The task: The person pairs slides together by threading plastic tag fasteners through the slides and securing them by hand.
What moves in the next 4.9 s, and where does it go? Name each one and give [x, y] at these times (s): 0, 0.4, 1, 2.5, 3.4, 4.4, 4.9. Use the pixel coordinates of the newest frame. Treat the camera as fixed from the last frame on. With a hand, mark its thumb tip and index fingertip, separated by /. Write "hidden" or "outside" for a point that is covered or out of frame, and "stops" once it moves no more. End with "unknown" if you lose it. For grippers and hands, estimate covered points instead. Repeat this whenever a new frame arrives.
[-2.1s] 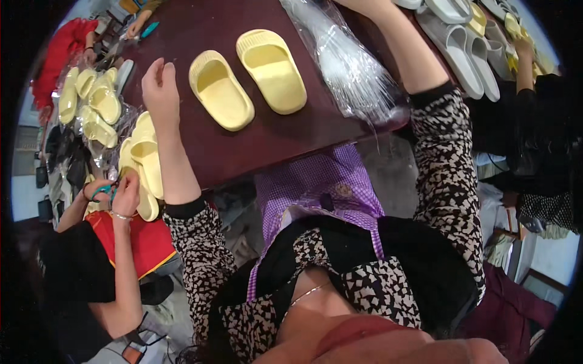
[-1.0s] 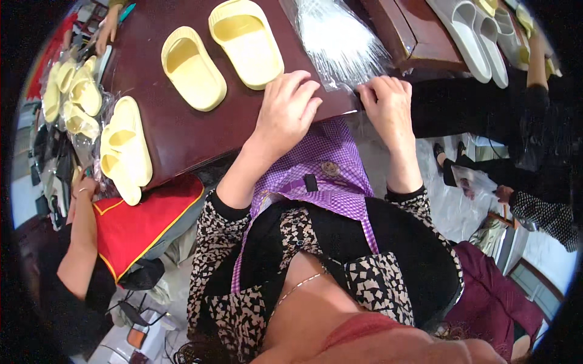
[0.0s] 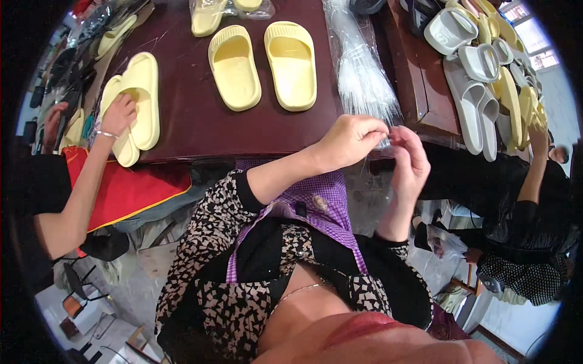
yellow slide: [234, 68] [234, 68] [234, 68] [234, 68] [234, 68] [256, 72] [265, 91]
yellow slide: [291, 66] [291, 66] [291, 66] [291, 66] [291, 66] [291, 66] [324, 80]
clear plastic tag fastener: [390, 136] [428, 147] [454, 213] [314, 88] [316, 38] [244, 17] [258, 24]
left hand: [380, 134]/[385, 131] [374, 127]/[387, 97] [369, 128]/[374, 91] [294, 109]/[290, 108] [279, 60]/[275, 60] [277, 61]/[276, 58] [251, 43]/[249, 34]
right hand: [400, 144]/[398, 132] [416, 146]/[414, 142] [484, 219]/[480, 215] [332, 74]/[336, 74] [325, 26]/[336, 36] [254, 21]/[253, 22] [266, 28]/[265, 28]

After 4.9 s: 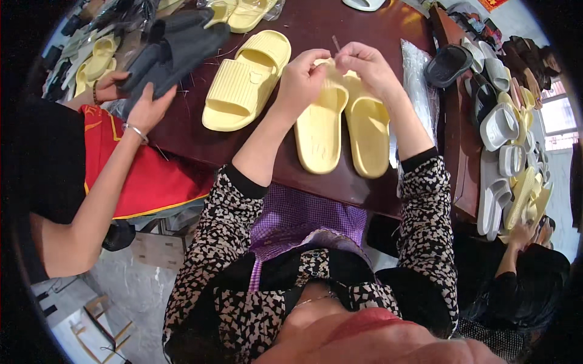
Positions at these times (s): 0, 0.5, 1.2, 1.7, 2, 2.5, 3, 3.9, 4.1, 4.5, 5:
yellow slide: [320, 118] [312, 151] [309, 151] [309, 152] [310, 152] [319, 150] [309, 150] hidden hidden hidden hidden
yellow slide: [367, 126] [356, 149] [358, 148] [359, 149] [360, 150] [379, 152] [370, 146] hidden hidden hidden hidden
yellow slide: [235, 93] [235, 93] [235, 93] [235, 93] [235, 93] [235, 93] [235, 93] [235, 93] [235, 93] [235, 93] [219, 92]
yellow slide: [263, 55] [263, 55] [263, 55] [263, 55] [263, 55] [263, 55] [263, 55] [263, 55] [263, 55] [263, 55] [244, 64]
clear plastic tag fastener: [335, 50] [335, 57] [326, 61] [327, 65] [326, 68] [329, 77] [332, 86] hidden hidden hidden hidden
left hand: [323, 66]/[325, 56] [326, 71]/[329, 71] [317, 59]/[320, 59] [318, 62]/[320, 63] [320, 65]/[323, 66] [320, 60]/[322, 59] [288, 60]/[290, 52] [277, 56]/[279, 51] [274, 58]/[274, 52] [187, 95]/[181, 85] [199, 105]/[204, 102]
right hand: [340, 57]/[339, 57] [337, 62]/[332, 62] [335, 70]/[333, 73] [335, 72]/[332, 75] [333, 72]/[331, 72] [350, 66]/[350, 63] [319, 149]/[319, 139] [525, 115]/[526, 109] [486, 126]/[486, 121] [469, 159]/[471, 152] [451, 151]/[450, 142]

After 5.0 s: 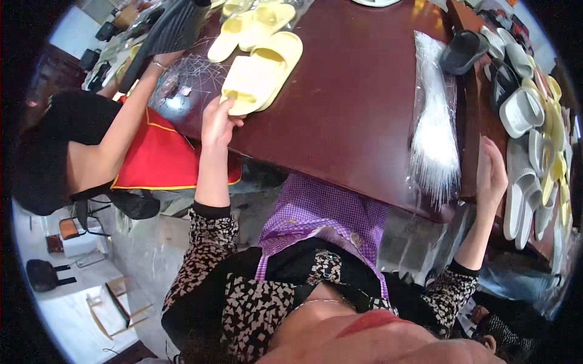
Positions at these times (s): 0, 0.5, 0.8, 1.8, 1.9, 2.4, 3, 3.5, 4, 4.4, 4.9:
yellow slide: [251, 84] [320, 120] [332, 134] [301, 86] stops
yellow slide: [276, 56] [387, 93] [417, 105] [363, 82] stops
clear plastic tag fastener: hidden hidden hidden hidden hidden hidden [438, 222] [468, 213] [478, 212] [481, 254] [488, 298]
left hand: [230, 96]/[235, 93] [282, 126]/[287, 102] [282, 137]/[288, 111] [346, 72]/[346, 57] [364, 95]/[369, 79] [400, 151]/[410, 137] [427, 210]/[437, 204] [453, 213]/[460, 207] [428, 170]/[445, 132] unknown
right hand: [488, 154]/[488, 143] [437, 105]/[425, 97] [450, 109]/[438, 108] [476, 170]/[478, 163] [472, 193]/[476, 187] [465, 186]/[468, 185] [444, 235]/[445, 235] [443, 188]/[447, 173] [468, 211]/[465, 201] [492, 256]/[491, 247] [511, 339]/[512, 334]

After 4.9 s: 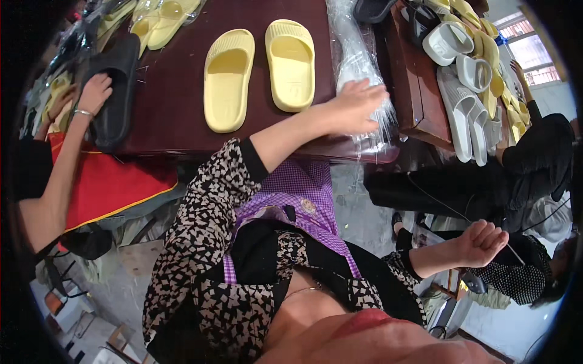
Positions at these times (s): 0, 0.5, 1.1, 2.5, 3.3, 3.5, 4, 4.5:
yellow slide: [228, 80] [228, 80] [228, 80] [228, 80] [228, 80] [256, 86] stops
clear plastic tag fastener: [465, 218] [457, 148] [444, 112] [315, 78] [291, 6] [256, 20] [245, 32] [256, 27]
left hand: [378, 127]/[384, 92] [420, 149]/[430, 141] [375, 108]/[382, 105] [290, 93]/[284, 93] [272, 66]/[269, 64] stops
right hand: [503, 243]/[501, 239] [513, 140]/[508, 138] [518, 97]/[506, 84] [333, 64]/[333, 65] [296, 11]/[295, 12] [267, 25]/[262, 25] [252, 33]/[248, 36] [261, 25]/[258, 27]

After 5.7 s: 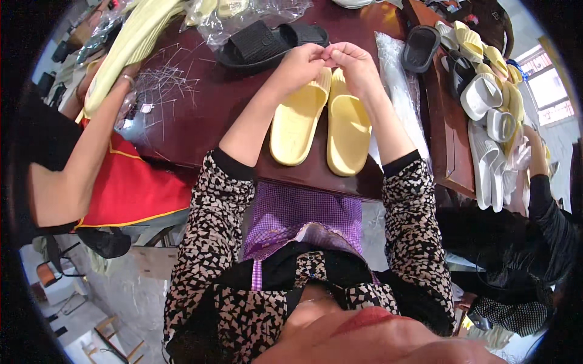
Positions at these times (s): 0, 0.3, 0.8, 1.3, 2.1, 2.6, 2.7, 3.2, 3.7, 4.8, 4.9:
yellow slide: [298, 116] [298, 128] [296, 130] [296, 130] [297, 131] [297, 129] [298, 129] [295, 126] [300, 125] [437, 123] [441, 120]
yellow slide: [348, 126] [345, 133] [343, 135] [344, 136] [345, 136] [347, 133] [347, 133] [345, 125] [345, 126] [471, 115] [473, 111]
clear plastic tag fastener: [327, 55] [333, 60] [325, 59] [321, 68] [324, 68] [325, 69] [325, 69] [322, 73] [323, 76] hidden hidden
left hand: [324, 59]/[327, 53] [329, 68]/[330, 67] [322, 60]/[323, 60] [318, 60]/[320, 60] [321, 63]/[321, 63] [320, 66]/[320, 65] [319, 67]/[319, 67] [306, 60]/[308, 55] [276, 56]/[276, 51] [272, 74]/[274, 70] [272, 74]/[274, 70]
right hand: [332, 52]/[325, 51] [340, 57]/[333, 54] [332, 64]/[327, 62] [329, 71]/[326, 69] [330, 73]/[327, 70] [331, 72]/[329, 72] [331, 72]/[330, 72] [347, 67]/[345, 60] [321, 119]/[322, 113] [454, 118]/[454, 113] [455, 116]/[455, 110]

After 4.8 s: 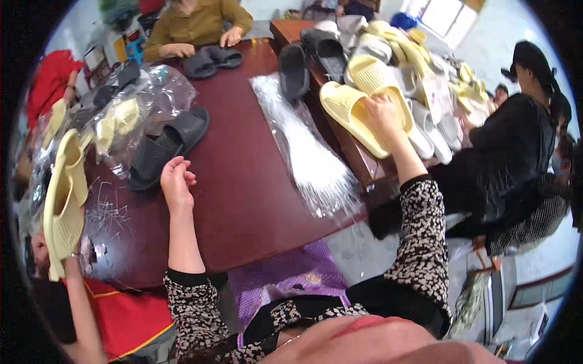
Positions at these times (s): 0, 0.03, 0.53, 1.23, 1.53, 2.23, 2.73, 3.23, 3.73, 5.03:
yellow slide: [353, 118] [356, 113] [349, 99] [345, 97] [361, 104] stops
yellow slide: [381, 91] [381, 85] [378, 73] [379, 80] [385, 83] stops
black slide: [155, 159] [155, 159] [155, 159] [155, 159] [152, 151] [178, 175] [198, 201] [172, 213] [213, 195] [213, 195]
black slide: [187, 129] [187, 129] [187, 129] [187, 129] [188, 117] [227, 122] [267, 138] [312, 130] [264, 160] [264, 160]
left hand: [176, 162]/[176, 156] [177, 162]/[177, 156] [174, 159]/[173, 153] [117, 190]/[114, 190] [126, 175]/[133, 178] [149, 203]/[145, 191] [177, 220]/[168, 203] [114, 219]/[112, 206] [153, 144]/[146, 134] [352, 219]/[360, 207]
right hand: [367, 103]/[364, 99] [366, 101]/[363, 96] [362, 91]/[359, 83] [352, 99]/[348, 91] [314, 112]/[309, 105] [321, 109]/[316, 104] [296, 106]/[288, 102] [334, 68]/[327, 64] [309, 78]/[307, 73] [375, 229]/[370, 222]

